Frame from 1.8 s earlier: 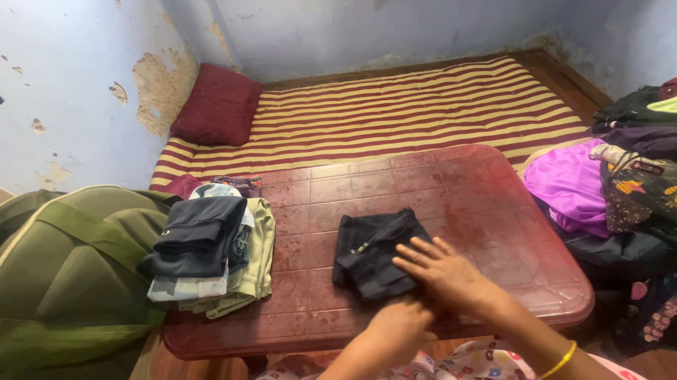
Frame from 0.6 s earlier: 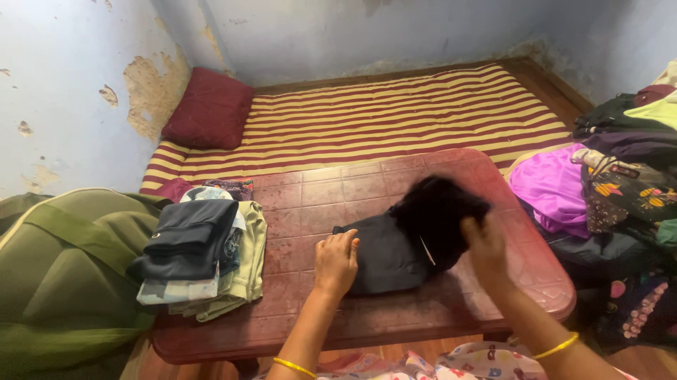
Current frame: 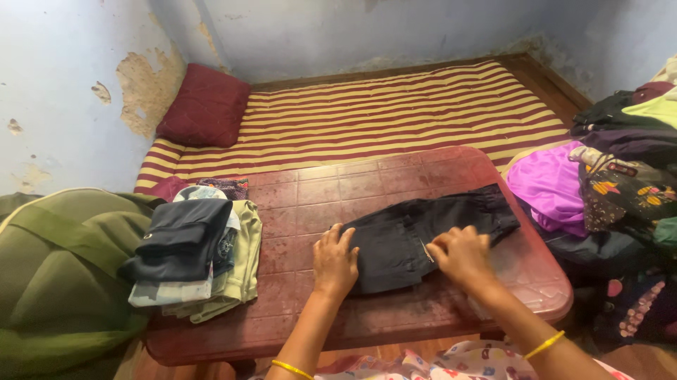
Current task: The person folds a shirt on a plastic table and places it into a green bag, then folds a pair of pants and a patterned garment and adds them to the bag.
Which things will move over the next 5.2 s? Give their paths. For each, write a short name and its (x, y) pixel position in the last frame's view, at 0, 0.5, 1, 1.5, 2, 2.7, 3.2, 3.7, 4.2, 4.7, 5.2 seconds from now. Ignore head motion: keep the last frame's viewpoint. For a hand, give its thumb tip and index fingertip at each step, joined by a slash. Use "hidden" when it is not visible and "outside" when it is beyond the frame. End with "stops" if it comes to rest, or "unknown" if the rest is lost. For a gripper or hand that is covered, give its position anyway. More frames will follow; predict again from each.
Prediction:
black pants with green logo: (425, 234) (426, 237) (422, 237) (422, 234) (416, 237) (402, 238) (396, 282) (391, 280) (399, 272) (394, 271) (399, 275)
left hand: (356, 251)/(351, 228) (352, 251)/(333, 222) (355, 252)/(335, 227) (373, 261)/(356, 235) (368, 260)/(354, 233) (410, 285)/(393, 244) (347, 250)/(377, 239) (367, 263)/(353, 232) (381, 267)/(367, 235) (393, 281)/(380, 249) (350, 257)/(323, 238)
right hand: (427, 247)/(435, 244) (397, 248)/(405, 237) (410, 229)/(418, 203) (386, 257)/(386, 231) (467, 221)/(487, 191) (483, 215)/(509, 181) (418, 251)/(410, 236) (388, 289)/(381, 250) (383, 280)/(377, 247) (387, 278)/(380, 248) (383, 312)/(372, 276)

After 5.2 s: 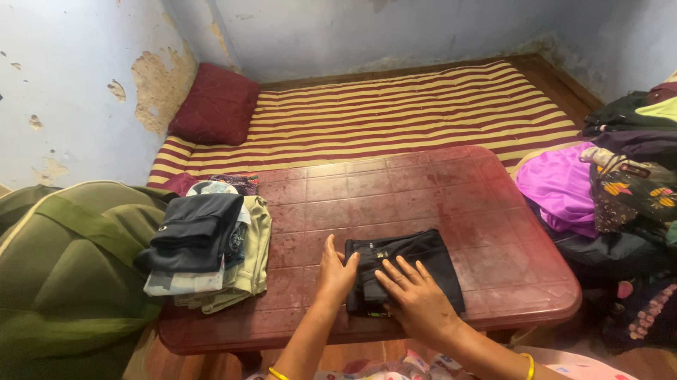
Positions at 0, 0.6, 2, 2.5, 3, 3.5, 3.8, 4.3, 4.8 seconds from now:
black pants with green logo: (404, 272) (407, 274) (421, 245) (414, 250) (410, 249) (409, 248) (419, 245) (413, 246) (412, 251)
left hand: (356, 254)/(330, 235) (355, 259)/(339, 251) (383, 255)/(379, 246) (405, 257)/(390, 223) (405, 256)/(396, 226) (403, 254)/(395, 227) (389, 246)/(381, 223) (385, 248)/(374, 224) (376, 251)/(359, 234)
right hand: (387, 309)/(378, 273) (375, 327)/(374, 274) (447, 234)/(447, 229) (427, 239)/(427, 213) (405, 249)/(402, 221) (406, 253)/(406, 225) (395, 308)/(392, 266) (393, 310)/(385, 270) (440, 259)/(463, 231)

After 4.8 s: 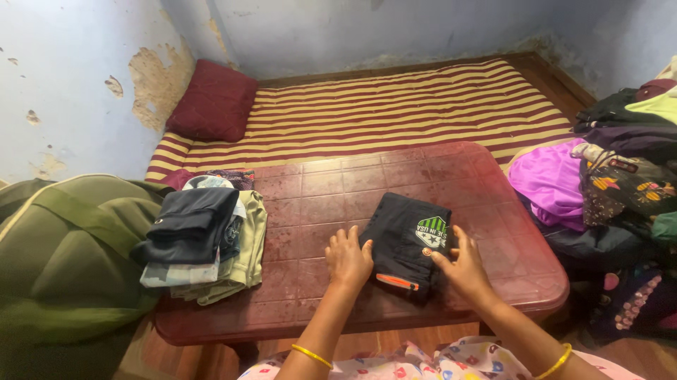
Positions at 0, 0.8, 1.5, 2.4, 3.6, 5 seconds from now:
black pants with green logo: (405, 244) (408, 245) (405, 237) (388, 260) (61, 252) (98, 239)
left hand: (371, 244)/(354, 228) (376, 241)/(362, 249) (381, 238)/(379, 221) (350, 261)/(351, 237) (106, 255)/(138, 209) (169, 229)/(155, 215)
right hand: (433, 252)/(456, 225) (440, 256)/(453, 232) (456, 239)/(444, 238) (414, 244)/(411, 240) (173, 217)/(150, 215) (220, 180)/(192, 176)

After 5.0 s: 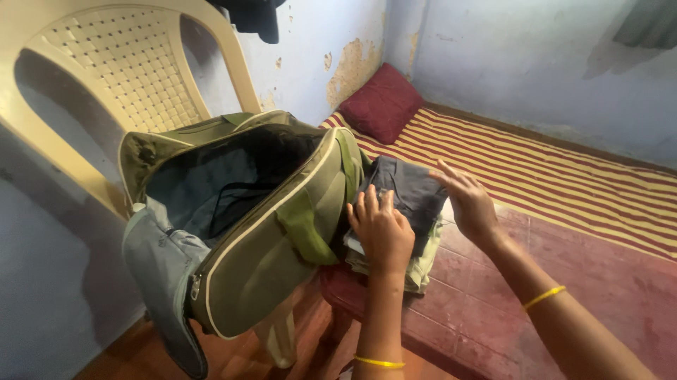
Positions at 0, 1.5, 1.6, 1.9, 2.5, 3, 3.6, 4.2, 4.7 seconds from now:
black pants with green logo: (402, 198) (452, 204) stops
dark checkered garment with teal ties: hidden hidden hidden hidden hidden hidden outside (646, 348) (639, 349)
left hand: (396, 210)/(388, 191) (585, 340)/(612, 306) (590, 358)/(620, 324) outside/(613, 363) outside outside/(617, 378) (506, 301)/(508, 279) (506, 305)/(507, 285) (509, 303)/(507, 300)
right hand: (449, 190)/(431, 174) outside outside outside outside outside outside outside outside

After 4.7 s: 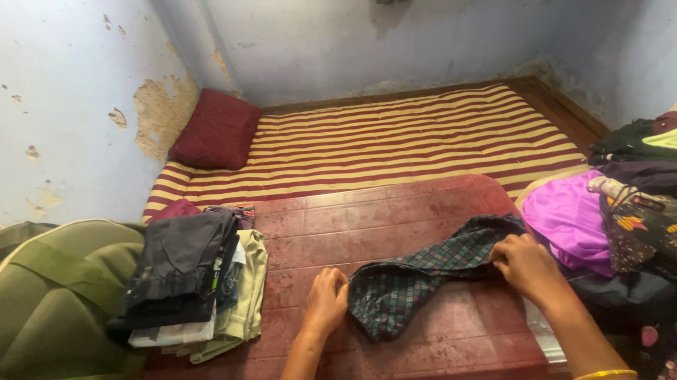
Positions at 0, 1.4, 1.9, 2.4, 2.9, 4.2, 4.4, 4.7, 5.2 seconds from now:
dark checkered garment with teal ties: (428, 270) (430, 276) (381, 269) (368, 270) (387, 283) (397, 285) (392, 291) (392, 299) (395, 294)
left hand: (345, 284)/(343, 282) (346, 316)/(349, 301) (297, 306)/(309, 304) (308, 314)/(313, 314) (308, 312)/(312, 314) (311, 297)/(317, 294) (324, 309)/(324, 309) (305, 279)/(303, 270) (306, 282)/(291, 263)
right hand: (494, 264)/(494, 260) (495, 308)/(492, 275) (478, 266)/(471, 259) (451, 273)/(451, 263) (514, 244)/(509, 241) (494, 257)/(487, 251) (492, 268)/(483, 271) (458, 238)/(453, 225) (482, 232)/(472, 227)

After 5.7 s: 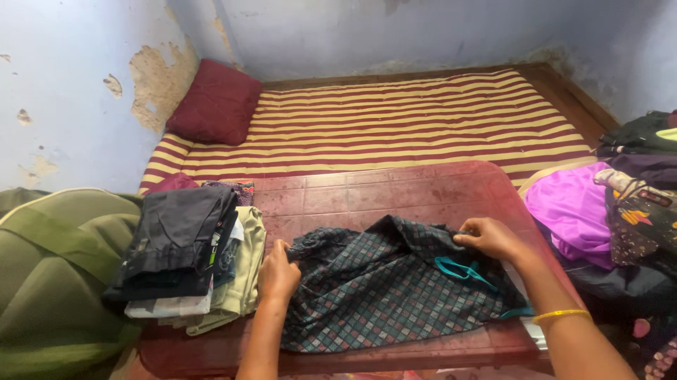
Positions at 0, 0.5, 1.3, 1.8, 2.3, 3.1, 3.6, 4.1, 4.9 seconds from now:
dark checkered garment with teal ties: (391, 287) (388, 287) (377, 275) (387, 283) (376, 264) (375, 271) (376, 274) stops
left hand: (295, 262)/(285, 248) (289, 257)/(286, 243) (279, 249)/(264, 228) (277, 251)/(280, 229) (290, 254)/(278, 226) (411, 325)/(405, 303) (378, 292)/(373, 282) (334, 266)/(325, 251) (331, 264)/(317, 247)
right hand: (456, 239)/(462, 234) (495, 248)/(487, 236) (453, 244)/(449, 233) (508, 253)/(504, 250) (459, 246)/(457, 233) (436, 243)/(420, 219) (395, 245)/(393, 239) (394, 258)/(380, 250) (420, 231)/(416, 223)

